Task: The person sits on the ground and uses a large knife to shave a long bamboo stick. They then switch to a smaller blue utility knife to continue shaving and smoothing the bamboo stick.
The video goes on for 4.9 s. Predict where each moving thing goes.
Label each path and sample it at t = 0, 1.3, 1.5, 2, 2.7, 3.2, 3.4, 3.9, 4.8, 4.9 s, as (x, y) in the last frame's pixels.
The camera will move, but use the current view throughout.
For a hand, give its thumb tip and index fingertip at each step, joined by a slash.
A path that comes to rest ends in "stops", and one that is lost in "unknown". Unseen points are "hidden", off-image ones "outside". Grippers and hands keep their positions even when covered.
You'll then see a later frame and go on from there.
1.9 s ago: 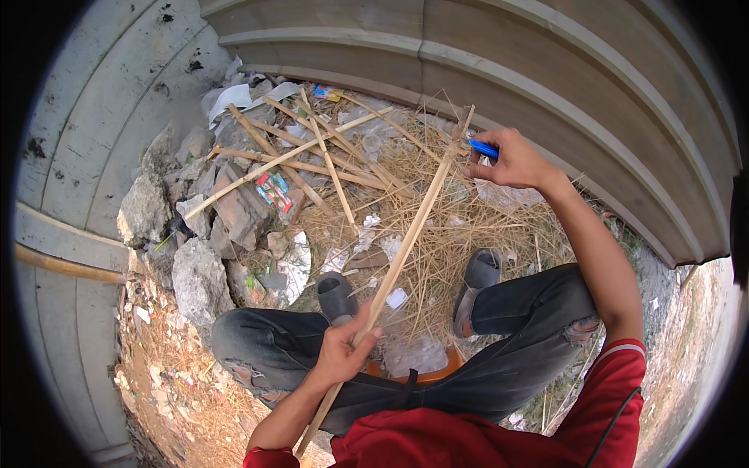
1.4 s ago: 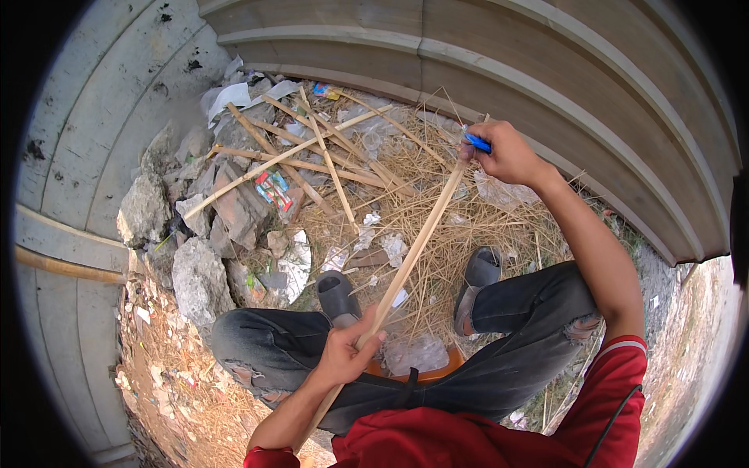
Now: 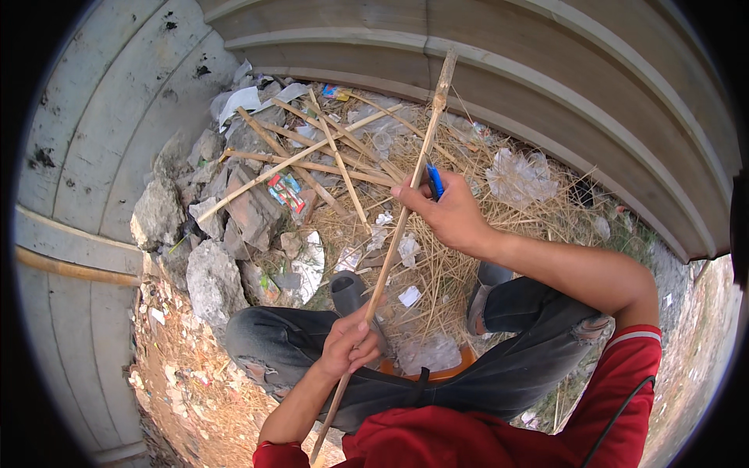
long bamboo strip: (392, 249) (299, 242) (378, 212) (389, 219) (389, 231) (377, 228) (382, 226) (376, 225) (382, 237) (384, 235)
blue utility knife: (437, 184) (393, 248) (424, 241) (470, 174) (445, 211) (410, 251) (397, 264) (395, 263) (410, 184) (416, 165)
left hand: (362, 321)/(383, 296) (195, 283)/(214, 248) (277, 278)/(309, 249) (349, 343)/(317, 313) (374, 324)/(386, 298) (366, 277)/(379, 256) (364, 281)/(380, 261) (360, 284)/(379, 269) (362, 308)/(377, 287) (363, 311)/(377, 288)
right hand: (395, 193)/(403, 193) (362, 279)/(359, 247) (371, 225)/(361, 200) (432, 116)/(439, 133) (387, 189)/(393, 199) (394, 262)/(393, 251) (392, 277)/(401, 265) (388, 275)/(405, 262) (399, 193)/(421, 184) (403, 180)/(424, 171)

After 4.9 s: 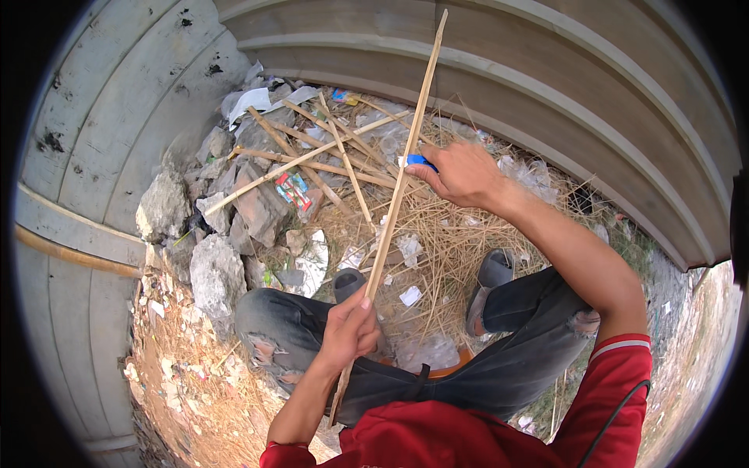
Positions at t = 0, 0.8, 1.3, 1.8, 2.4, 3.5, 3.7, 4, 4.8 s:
long bamboo strip: (390, 227) (352, 228) (387, 239) (393, 241) (409, 242) (369, 230) (371, 221) (378, 222) (370, 218)
blue utility knife: (423, 163) (421, 167) (408, 187) (416, 170) (453, 138) (437, 179) (403, 267) (407, 204) (397, 243)
left hand: (367, 299)/(381, 279) (338, 292)/(360, 272) (365, 299)/(386, 282) (368, 309)/(390, 294) (371, 335)/(387, 316) (364, 316)/(364, 287) (370, 297)/(367, 266) (382, 307)/(376, 274) (376, 298)/(366, 264)
right hand: (410, 176)/(429, 169) (418, 178)/(432, 176) (397, 202)/(412, 203) (407, 178)/(428, 186) (446, 138)/(457, 148) (424, 192)/(443, 192) (396, 280)/(413, 268) (395, 261)/(413, 248) (389, 255)/(412, 242)

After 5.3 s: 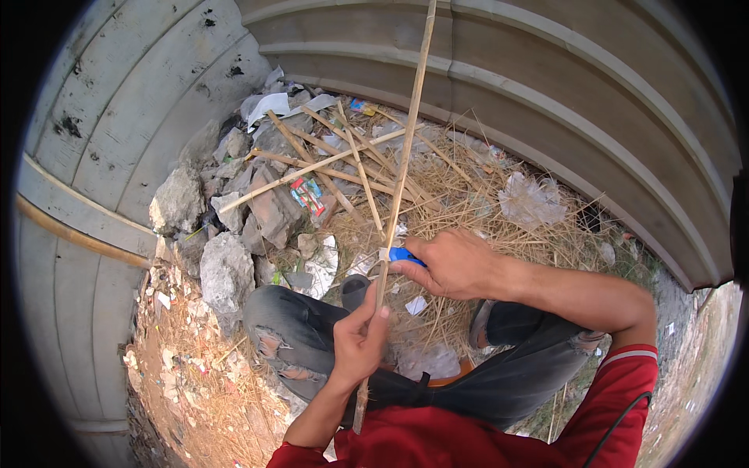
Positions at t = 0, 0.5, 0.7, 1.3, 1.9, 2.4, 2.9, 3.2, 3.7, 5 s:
long bamboo strip: (392, 225) (425, 257) (423, 258) (416, 268) (425, 268) (437, 274) (458, 281) (397, 262) (401, 224) (451, 262)
blue utility knife: (406, 256) (510, 110) (510, 119) (496, 139) (516, 140) (529, 143) (574, 131) (537, 120) (412, 255) (532, 122)
thin bamboo sliver: hidden hidden hidden hidden hidden hidden (562, 84) (486, 87) hidden hidden
left hand: (386, 311)/(378, 280) (372, 367)/(371, 341) (362, 369)/(366, 345) (353, 369)/(366, 350) (355, 367)/(368, 349) (356, 374)/(369, 357) (362, 383)/(371, 364) (361, 354)/(373, 333) (377, 298)/(399, 280) (383, 360)/(405, 349)
right hand: (399, 268)/(419, 256) (501, 111)/(510, 130) (501, 121)/(513, 133) (491, 142)/(505, 145) (507, 154)/(509, 132) (516, 154)/(518, 151) (556, 107)/(555, 112) (518, 115)/(534, 114) (406, 265)/(426, 253) (522, 121)/(531, 128)

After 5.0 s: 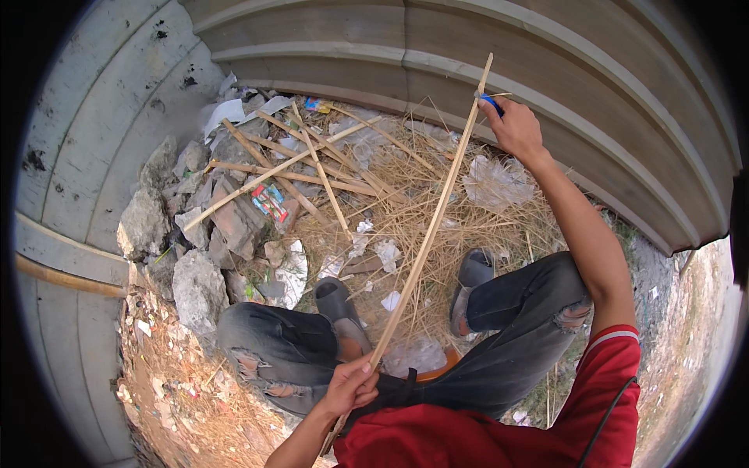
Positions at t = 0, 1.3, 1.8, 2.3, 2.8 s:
long bamboo strip: (421, 255) (411, 243) (398, 231) (366, 219) (367, 223)
blue utility knife: (493, 104) (493, 130) (451, 144) (379, 266) (379, 255)
left hand: (366, 364)/(387, 349) (365, 362)/(388, 343) (375, 321)/(392, 309) (363, 279)/(369, 250) (364, 298)/(362, 268)
right hand: (483, 104)/(492, 111) (461, 112)/(466, 129) (408, 143)/(415, 158) (376, 279)/(386, 264) (373, 270)/(383, 255)

